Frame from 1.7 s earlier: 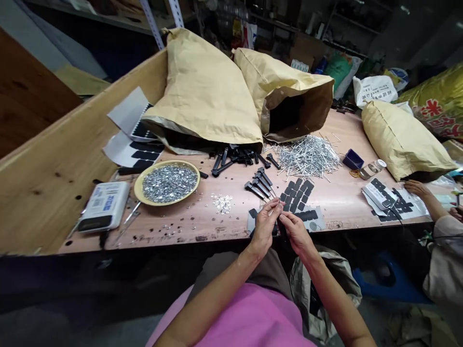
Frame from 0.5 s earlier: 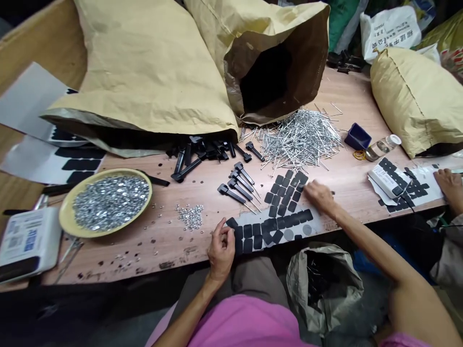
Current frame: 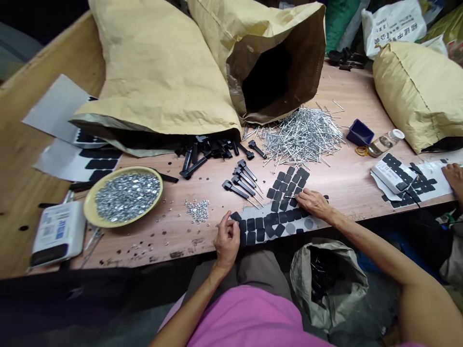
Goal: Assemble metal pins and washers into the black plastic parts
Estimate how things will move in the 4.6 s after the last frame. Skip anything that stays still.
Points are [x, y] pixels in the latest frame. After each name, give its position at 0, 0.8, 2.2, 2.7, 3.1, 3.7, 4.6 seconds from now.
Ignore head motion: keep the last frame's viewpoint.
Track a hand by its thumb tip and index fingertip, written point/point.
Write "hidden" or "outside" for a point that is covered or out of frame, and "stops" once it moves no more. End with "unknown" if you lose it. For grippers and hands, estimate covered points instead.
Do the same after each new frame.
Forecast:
black plastic part with metal pin: [236, 191] [236, 191] [235, 187] [196, 251] [175, 256] [191, 250] [212, 267]
left hand: [234, 224]/[229, 213] [234, 224]/[230, 211] [235, 221]/[244, 210] [200, 241]/[213, 236] [174, 248]/[196, 233] [189, 249]/[212, 230] [217, 270]/[235, 253]
right hand: [299, 195]/[297, 199] [293, 204]/[293, 207] [255, 200]/[258, 202] [212, 216]/[216, 216] [208, 220]/[208, 221] [201, 234]/[206, 227] [220, 260]/[225, 255]

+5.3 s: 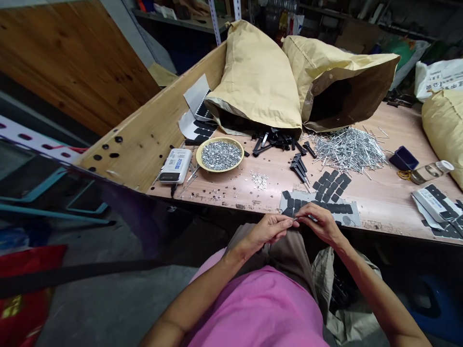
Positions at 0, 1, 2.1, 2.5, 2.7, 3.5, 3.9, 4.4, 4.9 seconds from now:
black plastic part with metal pin: [290, 221] [293, 217] [297, 214] [298, 218] [297, 214] [302, 217] [301, 217] [336, 201] [356, 195]
left hand: [295, 221]/[298, 227] [295, 219]/[301, 220] [298, 216]/[304, 216] [299, 221]/[305, 221] [300, 216]/[306, 217] [305, 220]/[308, 225] [304, 206]/[308, 208] [308, 200]/[311, 197] [286, 197]/[290, 192]
right hand: [298, 218]/[293, 219] [300, 215]/[296, 217] [305, 208]/[302, 212] [303, 213]/[303, 221] [309, 209]/[303, 211] [307, 212]/[305, 219] [307, 214]/[302, 216] [330, 198]/[324, 200] [348, 187]/[343, 190]

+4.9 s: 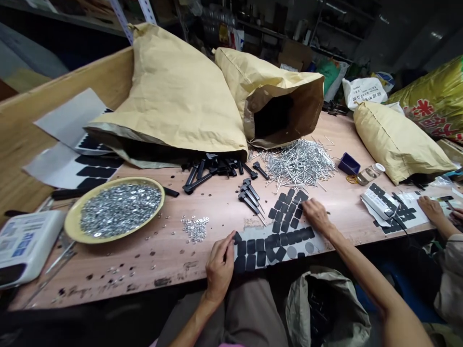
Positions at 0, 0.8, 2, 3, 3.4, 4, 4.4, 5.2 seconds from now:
black plastic part with metal pin: [315, 211] [315, 213] [326, 228] hidden hidden hidden hidden hidden
black plastic part with metal pin: [248, 203] [248, 203] [248, 203] [247, 202] [228, 255] [180, 262] [184, 257] [230, 262]
left hand: [231, 243]/[236, 233] [233, 242]/[238, 231] [232, 244]/[236, 232] [233, 243]/[243, 229] [225, 257]/[235, 251] [179, 257]/[193, 243] [182, 254]/[200, 239] [234, 272]/[242, 247]
right hand: [306, 204]/[301, 207] [307, 205]/[301, 208] [316, 225]/[312, 227] [262, 214]/[266, 217] [236, 242]/[238, 239] [208, 214]/[207, 214] [207, 222]/[208, 221] [240, 253]/[249, 245]

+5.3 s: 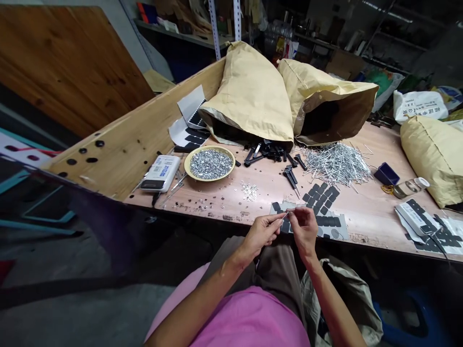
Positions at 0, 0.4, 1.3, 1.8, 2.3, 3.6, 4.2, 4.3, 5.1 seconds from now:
black plastic part with metal pin: [281, 218] [286, 224] [287, 232] [291, 230] [292, 233] [346, 210] [341, 213] [349, 205] [351, 204]
left hand: [288, 220]/[288, 213] [291, 228]/[293, 220] [288, 234]/[294, 233] [292, 230]/[297, 233] [294, 234]/[299, 238] [274, 212]/[272, 198] stops
right hand: [290, 213]/[294, 211] [293, 222]/[290, 219] [292, 230]/[289, 234] [298, 227]/[293, 228] [297, 228]/[294, 233] [335, 202]/[331, 207] [332, 202]/[329, 208] [334, 202]/[330, 208] [336, 200]/[333, 204]

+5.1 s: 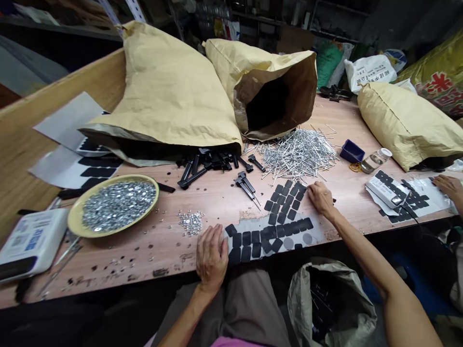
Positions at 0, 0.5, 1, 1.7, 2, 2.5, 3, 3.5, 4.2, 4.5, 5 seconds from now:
black plastic part with metal pin: [320, 197] [313, 208] [318, 224] [315, 243] hidden hidden hidden hidden hidden hidden hidden
black plastic part with metal pin: [245, 190] [245, 190] [245, 190] [245, 190] [248, 189] [196, 240] [168, 258] [164, 259] [202, 265] [209, 265] [213, 282]
left hand: [224, 241]/[222, 227] [224, 242]/[223, 227] [223, 241]/[222, 227] [221, 239]/[224, 224] [221, 240]/[221, 224] [218, 256]/[228, 246] [167, 254]/[181, 246] [155, 258]/[181, 241] [196, 272]/[216, 248] [208, 270]/[222, 248] [214, 289]/[224, 286]
right hand: [305, 196]/[303, 200] [302, 198]/[299, 202] [303, 220]/[300, 222] [301, 241]/[300, 239] [258, 205]/[261, 207] [236, 249]/[245, 255] [203, 208]/[205, 207] [190, 222]/[191, 222] [208, 253]/[218, 244] [215, 261]/[209, 258] [214, 282]/[220, 276]

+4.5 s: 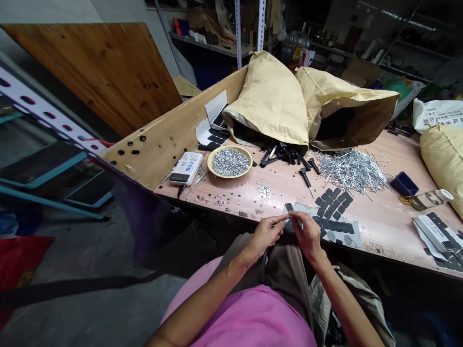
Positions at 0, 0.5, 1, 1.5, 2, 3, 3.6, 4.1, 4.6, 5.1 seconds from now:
black plastic part with metal pin: [284, 221] [290, 230] [297, 235] [304, 233] [299, 221] [258, 203] [238, 205] [192, 222] [181, 216] [229, 201]
left hand: [291, 220]/[291, 215] [296, 232]/[296, 236] [302, 235]/[303, 240] [305, 236]/[309, 237] [308, 222]/[307, 224] [267, 195]/[269, 197] [238, 196]/[247, 198] [185, 212]/[203, 210] [172, 206]/[193, 206] [227, 195]/[238, 195]
right hand: [293, 218]/[287, 215] [298, 227]/[293, 229] [306, 235]/[299, 234] [310, 230]/[310, 238] [307, 217]/[302, 221] [288, 199]/[284, 199] [259, 182]/[258, 181] [187, 178]/[192, 180] [187, 177]/[192, 180] [235, 183]/[243, 182]

